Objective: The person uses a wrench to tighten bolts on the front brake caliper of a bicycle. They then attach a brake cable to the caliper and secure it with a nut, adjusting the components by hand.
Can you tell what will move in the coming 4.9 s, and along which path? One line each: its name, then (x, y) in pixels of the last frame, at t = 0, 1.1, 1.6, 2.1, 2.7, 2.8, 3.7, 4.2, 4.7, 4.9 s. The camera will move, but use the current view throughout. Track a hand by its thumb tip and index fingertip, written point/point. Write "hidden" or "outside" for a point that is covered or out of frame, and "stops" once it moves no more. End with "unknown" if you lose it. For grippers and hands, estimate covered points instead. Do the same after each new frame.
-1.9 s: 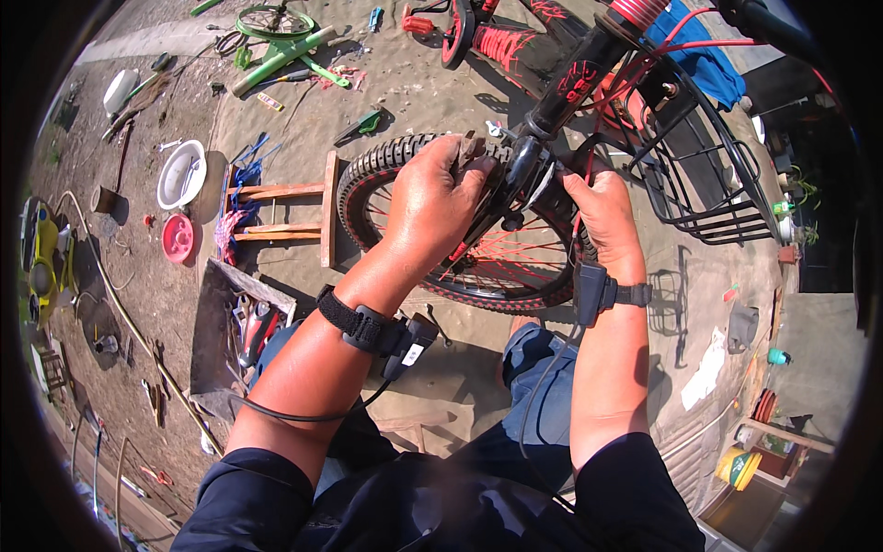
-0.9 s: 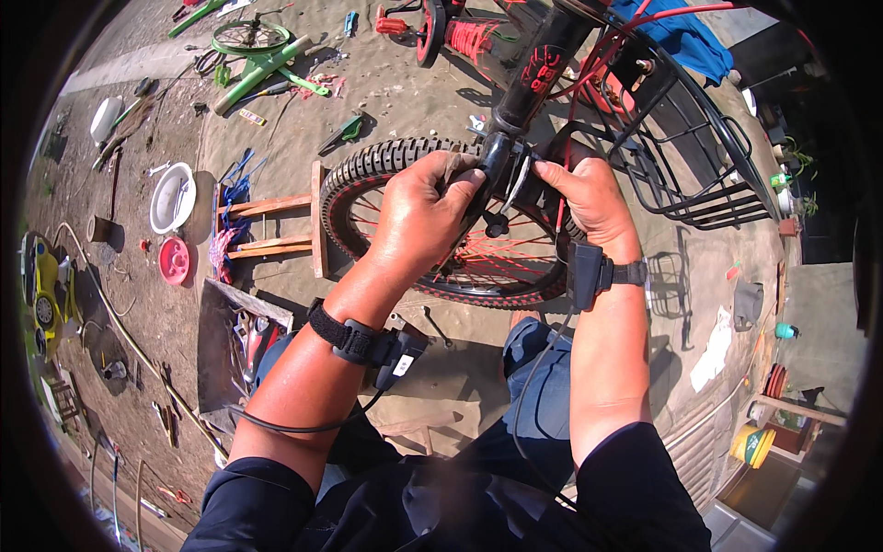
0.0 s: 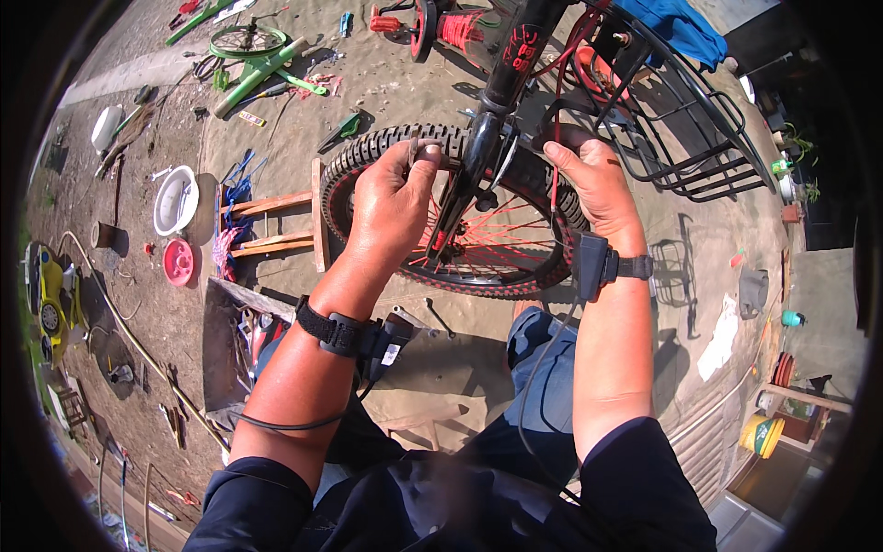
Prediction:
silver flanged nut: (432, 149) (382, 212) hidden hidden hidden hidden hidden hidden hidden hidden
small gray wrench: (413, 149) hidden (417, 340) (429, 341) (432, 361) (432, 360) (417, 380) (415, 371) (413, 362) (413, 362)
left hand: (434, 150)/(438, 154) (397, 217)/(401, 218) (435, 302)/(426, 292) (355, 249)/(345, 241) (305, 254)/(301, 247) (302, 257)/(298, 249) (195, 270)/(202, 253) (187, 309)/(192, 295) (190, 315)/(192, 300) (193, 317)/(194, 301)
right hand: (549, 144)/(548, 138) (583, 244)/(573, 229) (441, 333)/(430, 326) (441, 349)/(447, 350) (459, 365)/(461, 365) (459, 362)/(461, 363) (444, 371)/(444, 372) (409, 362)/(412, 354) (414, 338)/(415, 336) (417, 339)/(419, 331)

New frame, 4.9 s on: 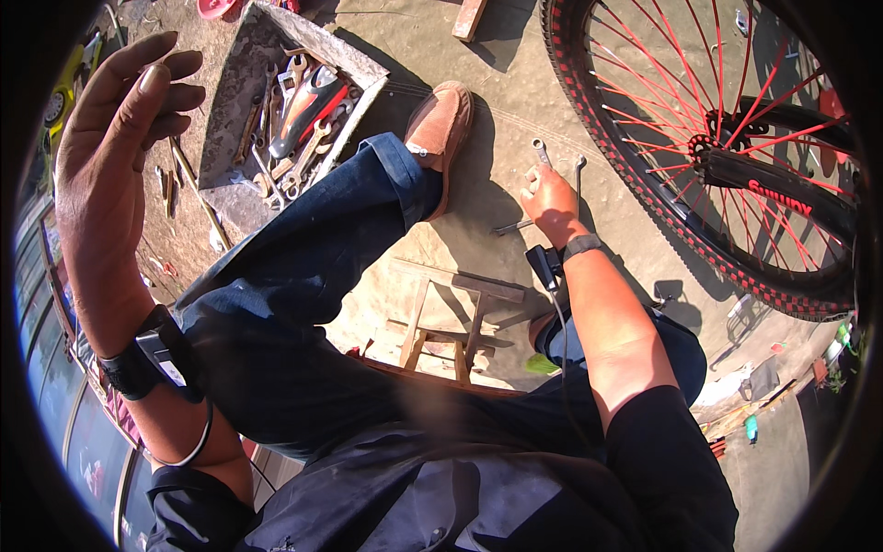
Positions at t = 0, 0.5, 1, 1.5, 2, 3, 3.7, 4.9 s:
left hand: (149, 80)/(173, 41) (157, 80)/(181, 39) (146, 86)/(171, 38) (165, 76)/(186, 29) (224, 110)/(227, 45) (632, 399)/(640, 367) (651, 413)/(665, 400) unknown
right hand: (526, 189)/(533, 179) (525, 184)/(532, 179) (535, 233)/(534, 237) (513, 254)/(529, 264) (505, 229)/(512, 239) (694, 398)/(678, 382) (698, 416)/(683, 402) unknown

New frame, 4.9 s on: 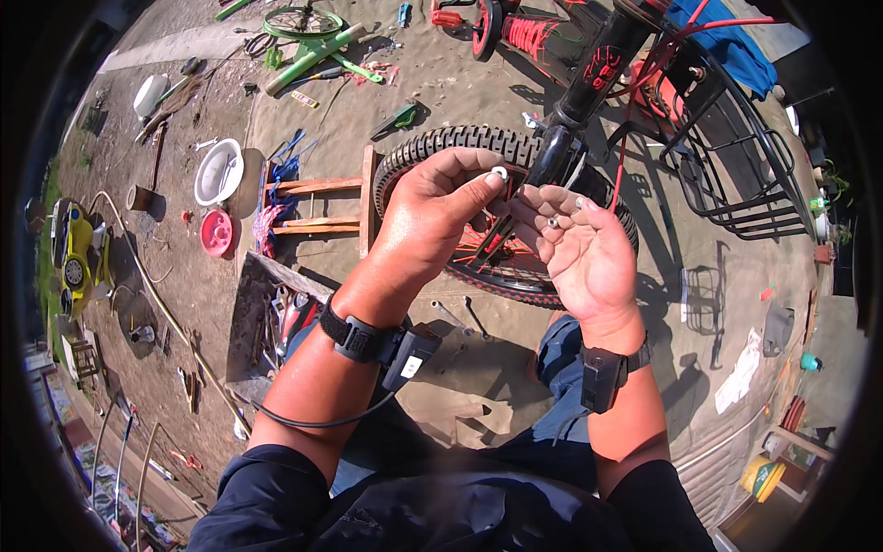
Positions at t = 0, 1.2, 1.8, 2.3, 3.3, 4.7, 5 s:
silver flanged nut: (498, 174) (501, 182) (501, 184) (503, 186) hidden (442, 290) (448, 305)
small metal spacer: (553, 222) (543, 236) (535, 240) (537, 240) hidden hidden hidden
left hand: (495, 176)/(500, 163) (504, 193)/(500, 173) (504, 196)/(499, 175) (505, 197)/(500, 178) (412, 197)/(413, 176) (432, 286)/(435, 281) (438, 301)/(440, 298)
right hand: (586, 204)/(542, 188) (562, 217)/(520, 206) (554, 219)/(509, 209) (556, 222)/(515, 207) (448, 226)/(429, 232) (652, 333)/(648, 326) (579, 366)/(582, 371)

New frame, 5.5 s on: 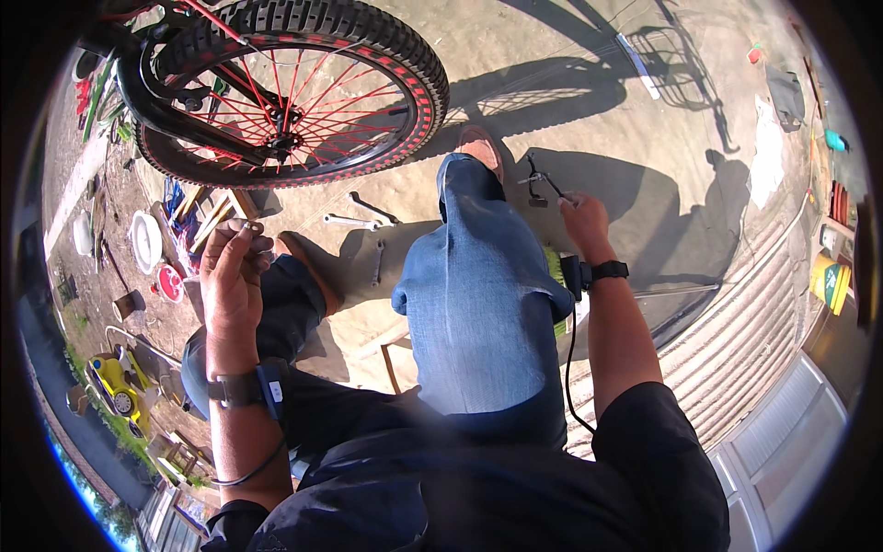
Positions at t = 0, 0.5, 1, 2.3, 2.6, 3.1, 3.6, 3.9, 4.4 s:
silver flanged nut: (248, 228) (246, 231) (245, 229) (183, 252) (183, 253) (189, 251) (127, 147) (152, 115) (170, 74)
small metal spacer: hidden hidden hidden hidden (418, 126) (390, 146) hidden hidden hidden
left hand: (240, 231)/(241, 228) (243, 236)/(240, 228) (244, 237)/(240, 219) (181, 260)/(181, 233) (182, 263)/(182, 236) (188, 261)/(188, 235) (123, 156)/(134, 131) (147, 119)/(157, 103) (170, 82)/(173, 71)
right hand: (559, 199)/(563, 196) (565, 193)/(569, 190) (567, 184)/(570, 182) (454, 81)/(426, 66) (425, 108)/(397, 100) (399, 111)/(369, 122) (220, 26)/(234, 14) outside outside

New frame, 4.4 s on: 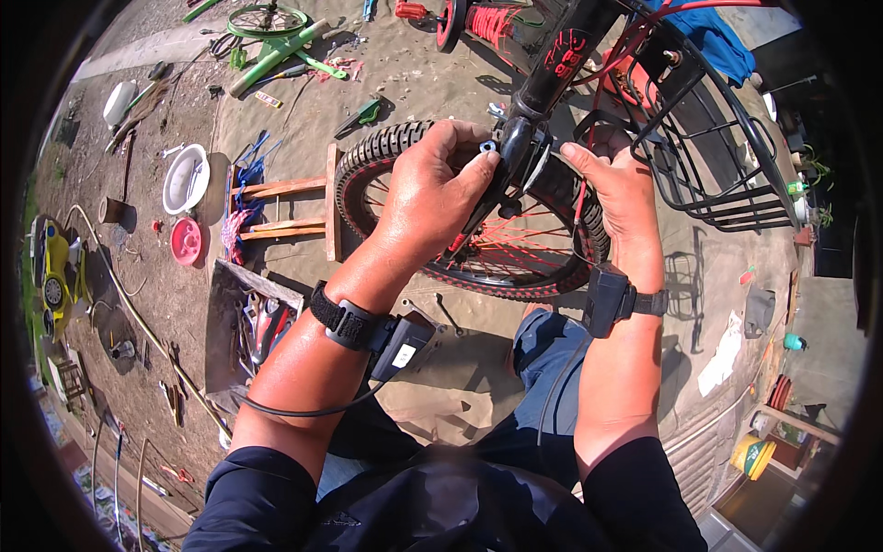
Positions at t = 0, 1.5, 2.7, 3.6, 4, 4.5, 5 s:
silver brake caliper: (535, 166) (559, 177) (554, 180) (560, 175) (568, 174) (588, 172) (586, 176)
silver flanged nut: (487, 148) (506, 164) (501, 157) (503, 157) (508, 160) (513, 160) (516, 163)
left hand: (491, 160)/(484, 143) (512, 176)/(500, 153) (507, 169)/(490, 148) (506, 169)/(492, 148) (511, 172)/(497, 151) (514, 172)/(501, 150) (522, 173)/(506, 152)
right hand: (566, 153)/(583, 145) (577, 166)/(573, 150) (574, 175)/(586, 187) (554, 176)/(564, 199) (565, 176)/(575, 195) (587, 179)/(596, 199) (580, 190)/(593, 216)

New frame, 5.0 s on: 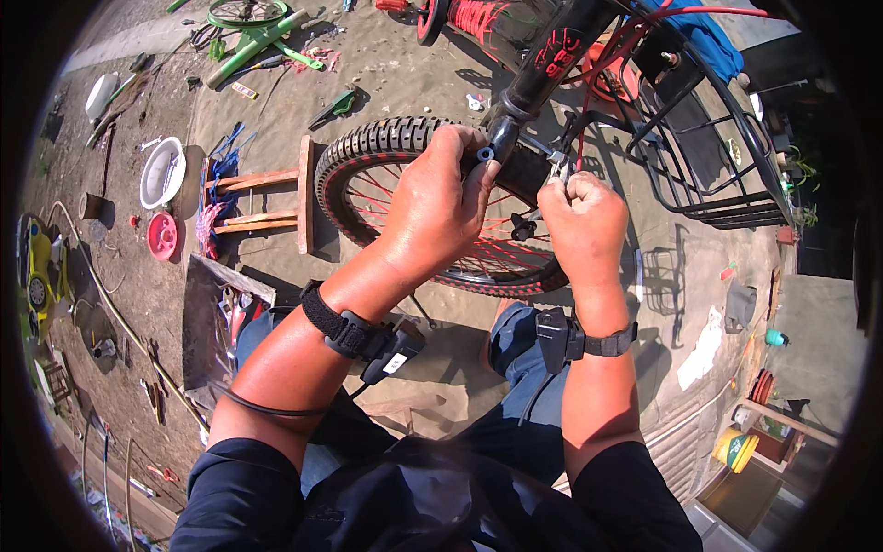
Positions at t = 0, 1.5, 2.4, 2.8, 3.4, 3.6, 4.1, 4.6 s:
silver brake caliper: (557, 168) (557, 177) (557, 175) (563, 177) (572, 185) stops
silver flanged nut: (484, 155) (484, 153) (483, 153) (482, 153) (464, 143) (465, 145) (492, 156) (516, 167)
left hand: (490, 165)/(473, 143) (483, 166)/(472, 145) (490, 168)/(469, 144) (488, 169)/(470, 145) (474, 159)/(454, 138) (473, 158)/(458, 137) (502, 187)/(500, 167) (513, 180)/(507, 160)
right hand: (553, 182)/(566, 210) (548, 191)/(539, 199) (547, 179)/(554, 202) (550, 178)/(561, 200) (565, 196)/(572, 220) (563, 196)/(556, 209) (565, 205)/(552, 197) (563, 205)/(550, 199)

